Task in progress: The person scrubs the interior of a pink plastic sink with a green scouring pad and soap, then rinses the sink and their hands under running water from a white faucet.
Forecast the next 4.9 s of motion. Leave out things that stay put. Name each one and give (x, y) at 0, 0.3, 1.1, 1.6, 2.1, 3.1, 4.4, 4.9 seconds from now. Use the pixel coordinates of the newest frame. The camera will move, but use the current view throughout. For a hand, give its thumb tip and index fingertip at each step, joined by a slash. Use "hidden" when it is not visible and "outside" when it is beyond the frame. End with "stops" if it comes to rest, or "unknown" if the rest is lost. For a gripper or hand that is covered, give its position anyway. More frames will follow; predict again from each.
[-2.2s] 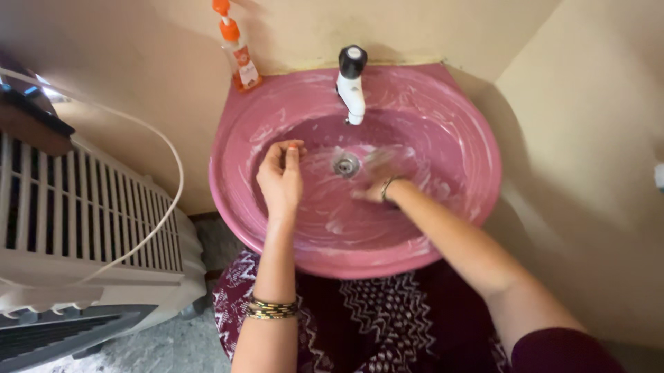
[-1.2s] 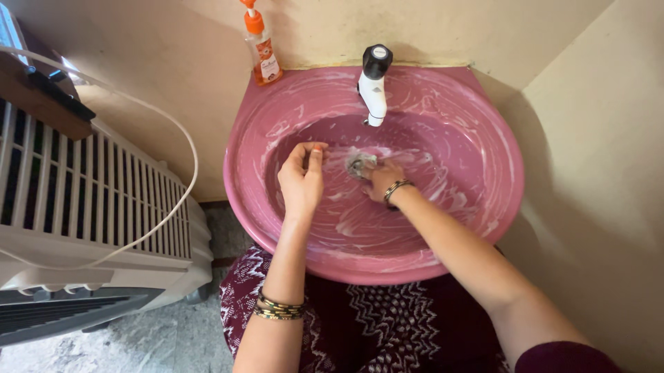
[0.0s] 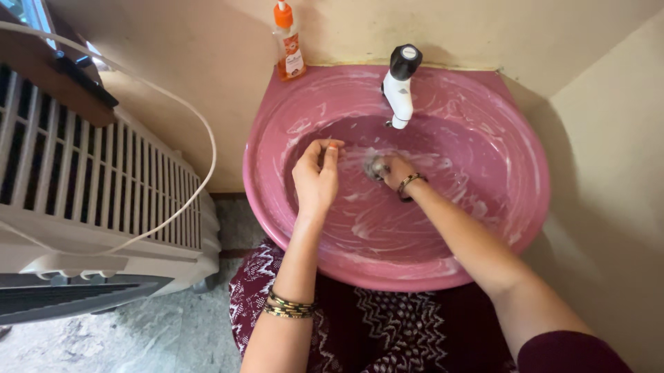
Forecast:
green scouring pad: (377, 167) (372, 166) (375, 164) (374, 158) (348, 166) (373, 168) (370, 189) (410, 159)
right hand: (382, 170)/(375, 164) (384, 175)/(378, 165) (381, 169)/(382, 164) (385, 166)/(381, 164) (366, 175)/(354, 168) (386, 181)/(383, 173) (393, 198)/(372, 193) (408, 162)/(399, 172)

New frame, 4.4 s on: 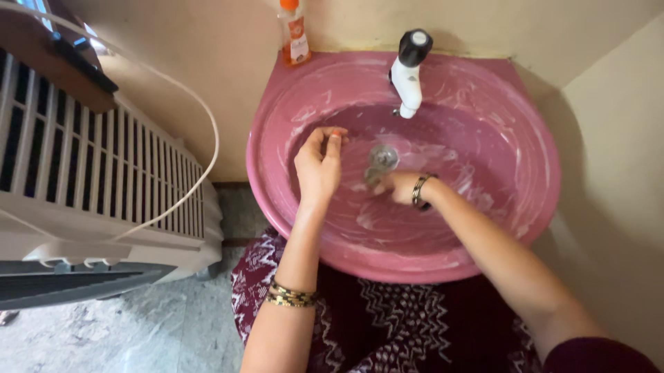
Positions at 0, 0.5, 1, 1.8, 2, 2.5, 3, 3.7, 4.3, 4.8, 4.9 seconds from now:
green scouring pad: (375, 179) (416, 151) (416, 147) (382, 157) (371, 160) (347, 178) (350, 179) (392, 209) (395, 197) (420, 166) (413, 171)
right hand: (398, 189)/(376, 184) (413, 153)/(404, 163) (402, 158)/(405, 157) (386, 172)/(390, 163) (377, 166)/(366, 161) (368, 189)/(346, 176) (361, 187)/(348, 174) (397, 205)/(396, 198) (398, 203)/(393, 186) (413, 167)/(421, 165) (410, 174)/(412, 173)

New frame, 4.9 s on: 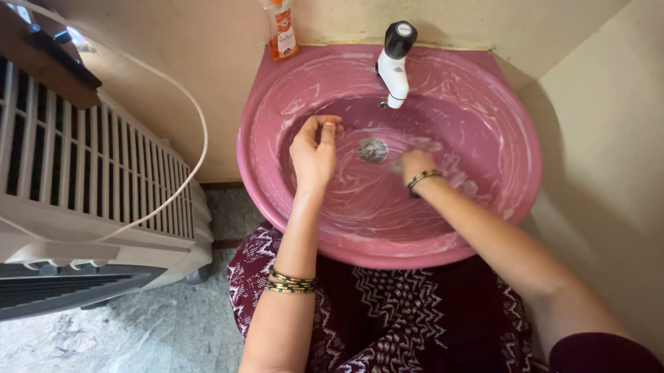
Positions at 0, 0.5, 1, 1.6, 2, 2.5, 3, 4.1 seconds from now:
green scouring pad: (402, 163) (360, 190) (398, 136) (363, 142) (404, 200) (328, 189) (307, 180) (336, 193)
left hand: (328, 121)/(335, 120) (327, 122)/(334, 122) (327, 122)/(333, 120) (324, 120)/(331, 119) (320, 119)/(328, 119) (314, 116)/(322, 113) (298, 113)/(308, 114) (305, 112)/(315, 113)
right hand: (399, 166)/(401, 165) (385, 178)/(370, 174) (403, 143)/(394, 136) (351, 170)/(347, 149) (400, 200)/(411, 199) (337, 198)/(319, 186) (303, 178)/(314, 178) (346, 205)/(343, 199)

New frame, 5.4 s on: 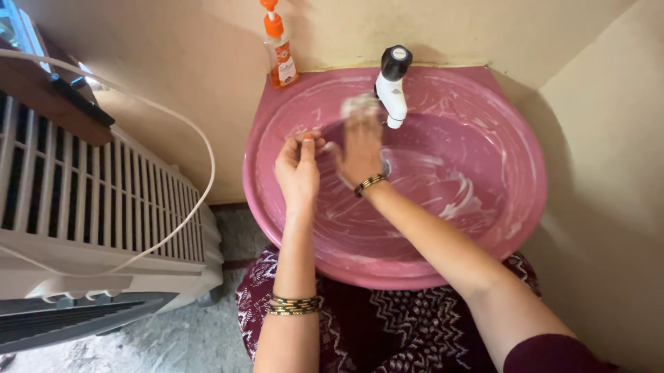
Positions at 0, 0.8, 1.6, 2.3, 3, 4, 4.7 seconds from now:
green scouring pad: (359, 107) (308, 96) (333, 100) (321, 231) (369, 105) (444, 88) (449, 85)
left hand: (307, 137)/(316, 135) (222, 155)/(250, 149) (228, 152)/(256, 148) (210, 157)/(239, 151) (244, 145)/(270, 144) (266, 140)/(290, 143) (278, 139)/(299, 143)
right hand: (330, 142)/(351, 106) (323, 103)/(308, 96) (327, 125)/(329, 102) (346, 237)/(322, 245) (352, 137)/(370, 100) (422, 115)/(427, 80) (425, 106)/(439, 83)

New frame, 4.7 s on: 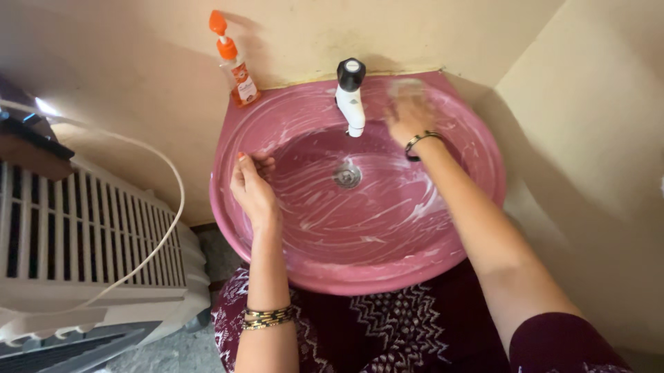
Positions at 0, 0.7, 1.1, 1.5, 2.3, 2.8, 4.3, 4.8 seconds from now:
green scouring pad: (406, 89) (445, 108) (420, 240) (435, 220) (403, 246) (260, 194) hidden (306, 94)
left hand: (240, 155)/(262, 157) (242, 156)/(262, 157) (248, 161)/(268, 163) (243, 168)/(264, 169) (210, 172)/(236, 172) (200, 172)/(224, 170) (190, 171)/(216, 167) (187, 173)/(211, 168)
right hand: (385, 110)/(396, 87) (435, 135)/(446, 106) (419, 248)/(414, 251) (432, 235)/(425, 217) (396, 257)/(398, 235) (255, 203)/(252, 182) (288, 107)/(319, 82) (295, 115)/(303, 91)

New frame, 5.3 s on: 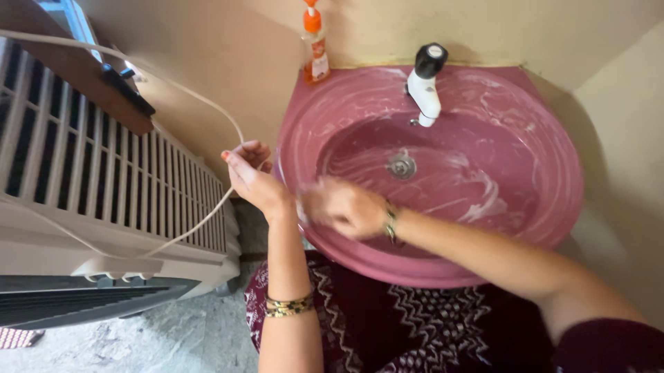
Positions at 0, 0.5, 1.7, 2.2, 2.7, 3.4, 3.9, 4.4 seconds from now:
green scouring pad: (305, 206) (343, 121) (338, 102) (353, 87) (374, 103) (359, 117) (328, 109) (311, 230)
left hand: (225, 158)/(256, 151) (240, 154)/(268, 148) (257, 143)/(284, 144) (258, 141)/(284, 143) (254, 143)/(282, 144) (260, 142)/(286, 143) (258, 141)/(284, 142) (233, 147)/(259, 144)
right hand: (326, 215)/(303, 205) (348, 125)/(337, 113) (316, 129)/(340, 94) (325, 116)/(341, 87) (340, 137)/(346, 108) (342, 149)/(352, 113) (317, 125)/(331, 107) (331, 230)/(320, 234)

